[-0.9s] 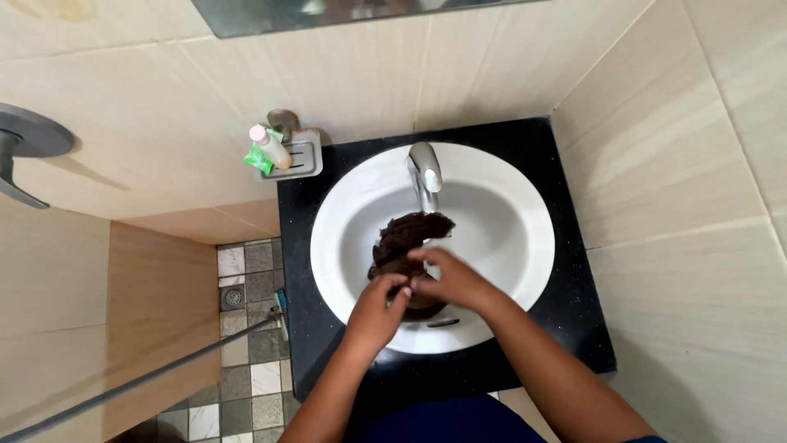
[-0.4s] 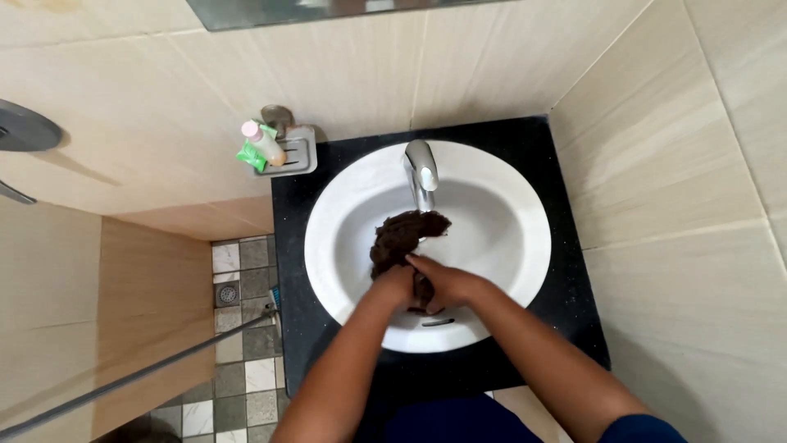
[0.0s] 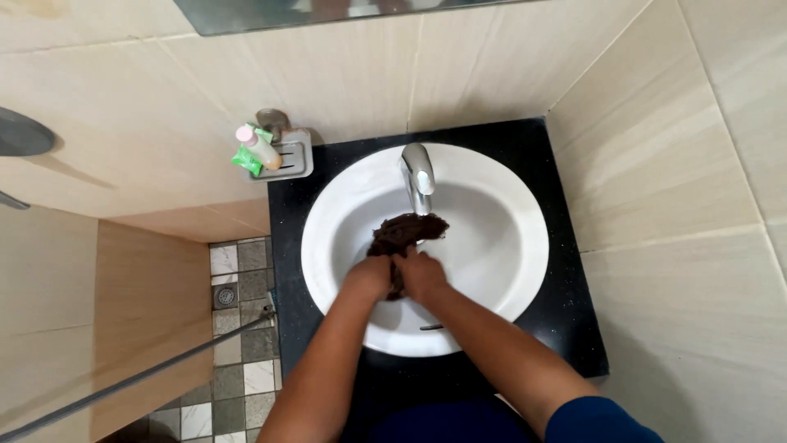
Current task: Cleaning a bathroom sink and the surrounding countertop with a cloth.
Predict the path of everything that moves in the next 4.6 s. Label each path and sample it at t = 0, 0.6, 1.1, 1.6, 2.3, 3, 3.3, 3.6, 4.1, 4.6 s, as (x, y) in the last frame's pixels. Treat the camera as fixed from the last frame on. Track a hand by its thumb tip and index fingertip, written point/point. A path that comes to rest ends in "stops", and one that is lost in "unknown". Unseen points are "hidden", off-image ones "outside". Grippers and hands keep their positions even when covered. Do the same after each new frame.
dark brown cloth: (401, 240) (428, 239) (411, 292) (477, 255) (472, 226) (470, 251) (478, 260) (477, 219) (467, 209) (476, 202)
left hand: (388, 283)/(388, 271) (394, 273)/(389, 262) (404, 288)/(403, 277) (501, 279)/(498, 245) (480, 268)/(471, 240) (522, 254)/(520, 244) (512, 259)/(510, 244) (496, 216)/(488, 190) (482, 212)/(479, 195) (482, 211)/(479, 187)
right hand: (407, 286)/(397, 256) (436, 274)/(438, 242) (427, 325)/(419, 295) (516, 287)/(519, 249) (497, 221)/(500, 186) (516, 288)/(520, 254) (514, 285)/(524, 253) (501, 220)/(504, 184) (488, 225)/(486, 194) (489, 224)/(493, 190)

